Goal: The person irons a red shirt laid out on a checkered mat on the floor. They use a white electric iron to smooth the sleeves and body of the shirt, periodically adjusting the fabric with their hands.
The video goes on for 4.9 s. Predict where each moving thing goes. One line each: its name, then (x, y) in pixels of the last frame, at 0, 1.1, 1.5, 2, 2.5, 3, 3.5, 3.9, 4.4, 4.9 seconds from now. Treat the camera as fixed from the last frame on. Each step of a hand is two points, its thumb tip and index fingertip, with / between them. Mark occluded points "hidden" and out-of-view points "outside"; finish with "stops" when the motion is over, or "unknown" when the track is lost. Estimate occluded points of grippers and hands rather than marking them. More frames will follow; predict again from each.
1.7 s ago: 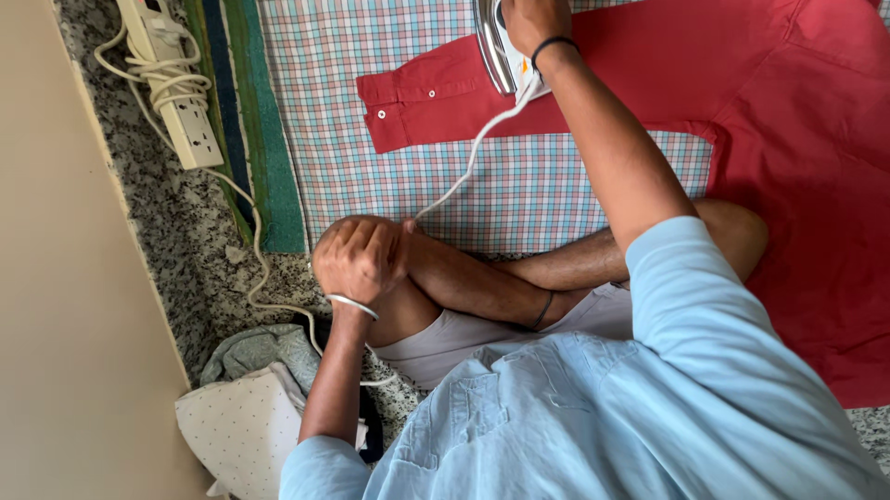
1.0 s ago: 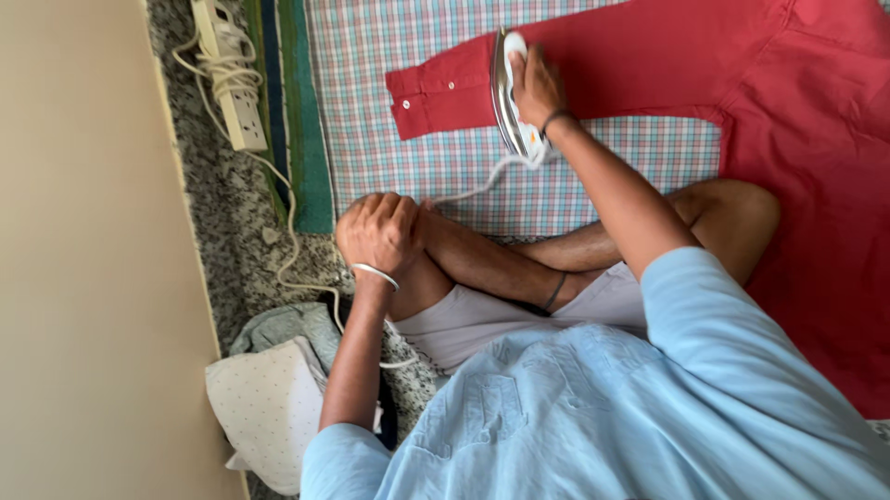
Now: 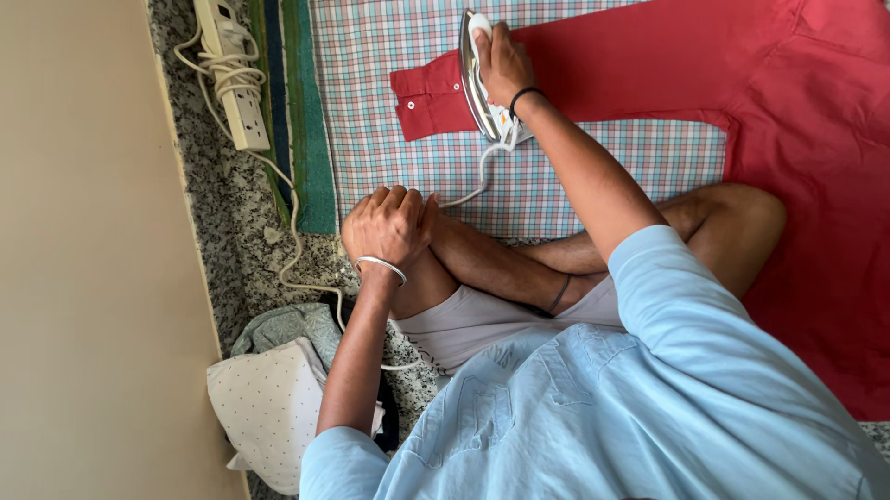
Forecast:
white electric iron: (488, 79) (517, 43) (497, 27) (480, 36) (473, 31) (465, 42) (466, 42) (459, 48) (449, 54) (452, 54)
left hand: (433, 195)/(412, 210) (397, 67)/(391, 76) (395, 70)/(391, 80) (396, 77)/(392, 85) (397, 74)/(389, 80) (394, 85)/(386, 89) (405, 136)/(374, 103) (414, 134)/(364, 101) stops
right hand: (477, 33)/(490, 45) (502, 38)/(518, 9) (486, 45)/(496, 10) (470, 61)/(468, 22) (467, 49)/(474, 10) (450, 55)/(453, 21) (449, 59)/(455, 24) (443, 65)/(448, 31) (435, 70)/(439, 37) (437, 70)/(441, 38)

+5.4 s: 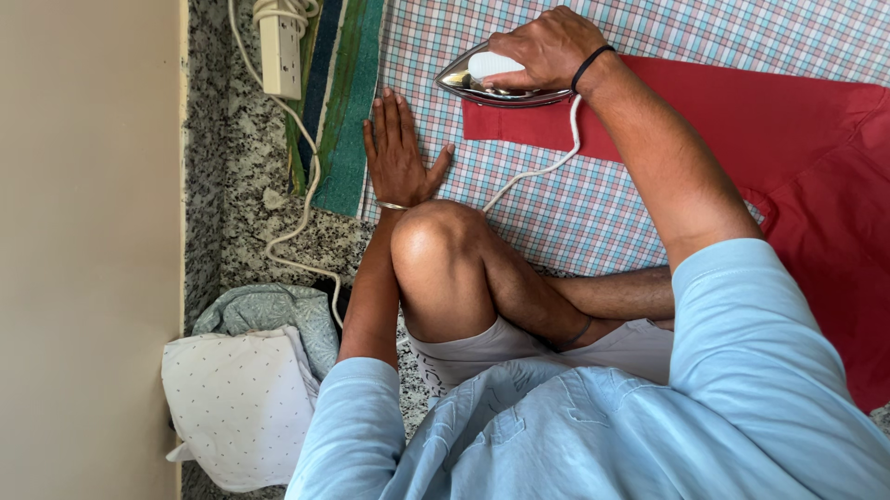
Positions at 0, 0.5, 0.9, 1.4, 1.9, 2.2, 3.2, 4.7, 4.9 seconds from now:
white electric iron: (508, 74) (508, 76) (508, 78) (519, 89) (522, 116) (493, 115) (577, 125) (632, 95) (611, 88)
left hand: (451, 144)/(398, 97) (451, 145)/(399, 98) (452, 145)/(400, 99) (452, 145)/(400, 101) (439, 142)/(401, 106) (432, 142)/(401, 107) (450, 144)/(414, 105) (478, 122)/(488, 89) (478, 121)/(488, 89)
right hand: (488, 85)/(500, 50) (489, 87)/(503, 54) (489, 87)/(502, 56) (504, 63)/(527, 39) (516, 84)/(534, 85) (492, 78)/(517, 69) (579, 89)/(601, 81) (610, 105)/(620, 81) (590, 97)/(598, 71)

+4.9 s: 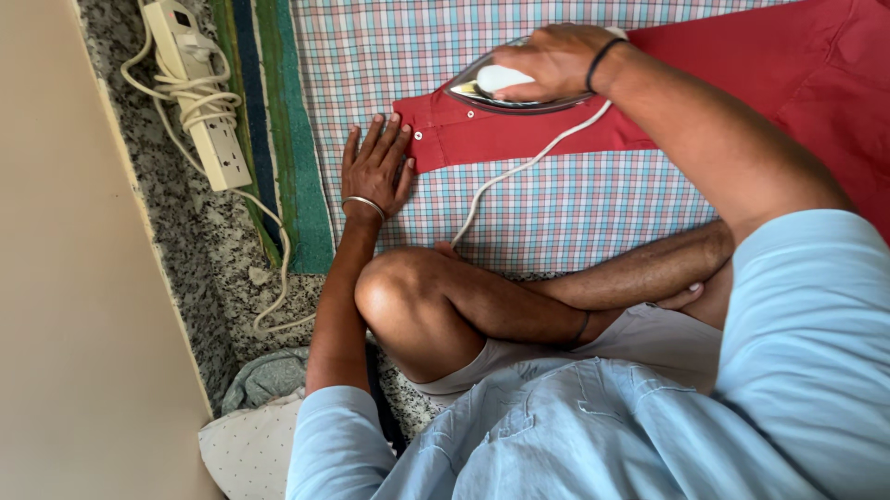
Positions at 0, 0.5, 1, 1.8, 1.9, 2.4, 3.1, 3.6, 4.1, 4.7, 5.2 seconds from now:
white electric iron: (523, 79) (585, 79) (519, 83) (672, 115) (629, 111) (554, 81) (597, 71) (623, 97) (620, 108) (623, 114) (634, 112)
left hand: (408, 159)/(405, 125) (405, 156)/(402, 123) (409, 160)/(396, 124) (405, 147)/(391, 110) (406, 142)/(392, 105) (410, 132)/(397, 94) (612, 53)/outside (629, 95)/(643, 51) (615, 119)/(643, 86) (613, 125)/(649, 94) (636, 120)/(661, 90)
right hand: (502, 98)/(505, 65) (568, 94)/(570, 63) (502, 58)/(522, 38) (692, 71)/(710, 63) (641, 75)/(662, 63) (573, 39)/(564, 50) (705, 143)/(696, 132) (730, 151)/(729, 141) stops

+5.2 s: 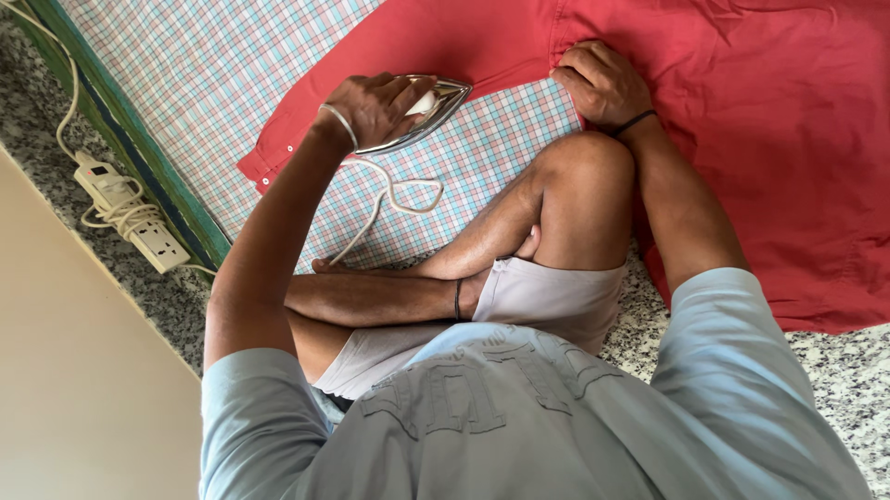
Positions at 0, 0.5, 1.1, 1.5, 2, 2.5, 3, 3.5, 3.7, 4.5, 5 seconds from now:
white electric iron: (406, 114) (476, 81) (446, 43) (464, 48) (452, 38) (470, 54) (494, 74) (490, 70) (484, 73) (380, 113) (408, 71)
left hand: (422, 115)/(429, 73) (496, 78)/(501, 30) outside/(429, 10) outside/(431, 8) (358, 13)/(359, 13) (371, 69)/(367, 47) (414, 69)/(410, 34) (392, 52)/(397, 35) (375, 72)/(379, 43) (272, 137)/(251, 94) (280, 141)/(256, 100)
right hand: (564, 77)/(557, 72) (570, 67)/(571, 74) (567, 58)/(572, 72) (570, 55)/(575, 68) (502, 2)/(518, 21) unknown

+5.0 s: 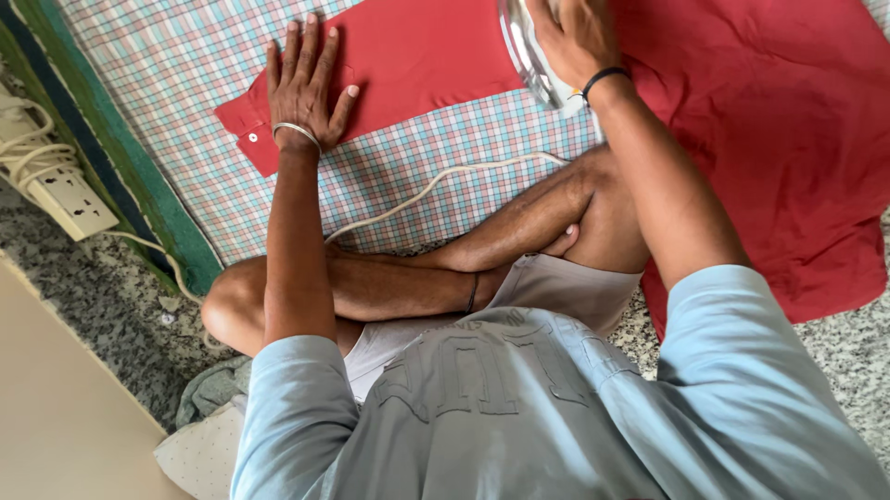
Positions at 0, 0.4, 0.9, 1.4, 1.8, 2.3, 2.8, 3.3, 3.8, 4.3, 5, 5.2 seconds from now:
white electric iron: (548, 44) (436, 60) (577, 46) (433, 64) (505, 52) (517, 59) (393, 86) (532, 65) (422, 50) (545, 47) (471, 51) (541, 49)
left hand: (359, 83)/(333, 27) (342, 72)/(318, 16) (349, 76)/(321, 20) (340, 62)/(323, 4) (333, 61)/(316, 6) (332, 60)/(319, 8) (271, 94)/(229, 81) (301, 92)/(251, 76) (301, 90)/(263, 70) (297, 96)/(259, 77) stops
right hand: (530, 0)/(544, 4) (421, 23)/(431, 17) outside/(590, 11) (415, 31)/(422, 20) (500, 22)/(502, 17) (515, 18)/(516, 4) (361, 56)/(374, 27) (537, 20)/(535, 35) (400, 10)/outside outside/(541, 20) (459, 5)/(466, 5) (540, 20)/(534, 33)

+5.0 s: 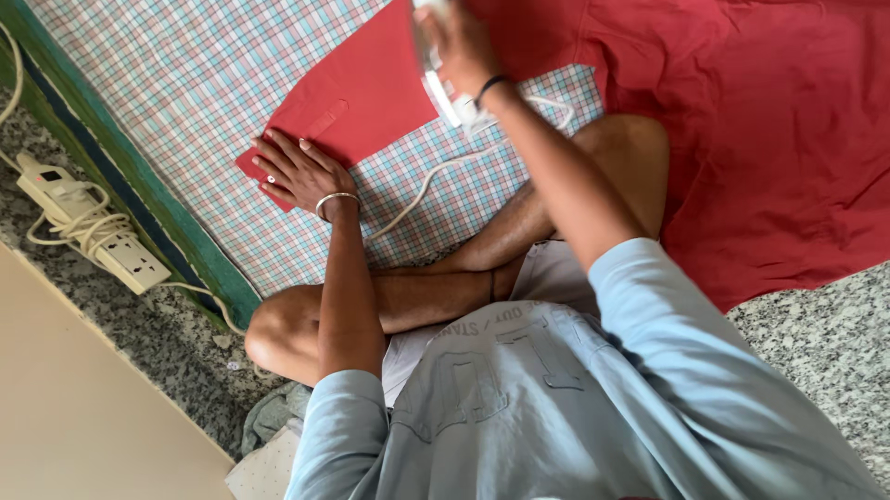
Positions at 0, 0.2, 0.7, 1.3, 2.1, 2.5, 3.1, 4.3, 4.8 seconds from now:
white electric iron: (448, 61) (519, 42) (535, 40) (522, 37) (516, 46) (490, 63) (445, 92) outside outside
left hand: (302, 140)/(268, 131) (304, 139)/(267, 132) (306, 139)/(268, 134) (310, 137)/(268, 132) (310, 136)/(269, 132) (314, 136)/(270, 133) (320, 130)/(277, 127) (330, 121)/(276, 122) (332, 119)/(274, 120)
right hand: (427, 23)/(435, 21) (511, 15)/(509, 29) (538, 3)/(536, 20) (522, 0)/(519, 18) (521, 2)/(515, 31) unknown

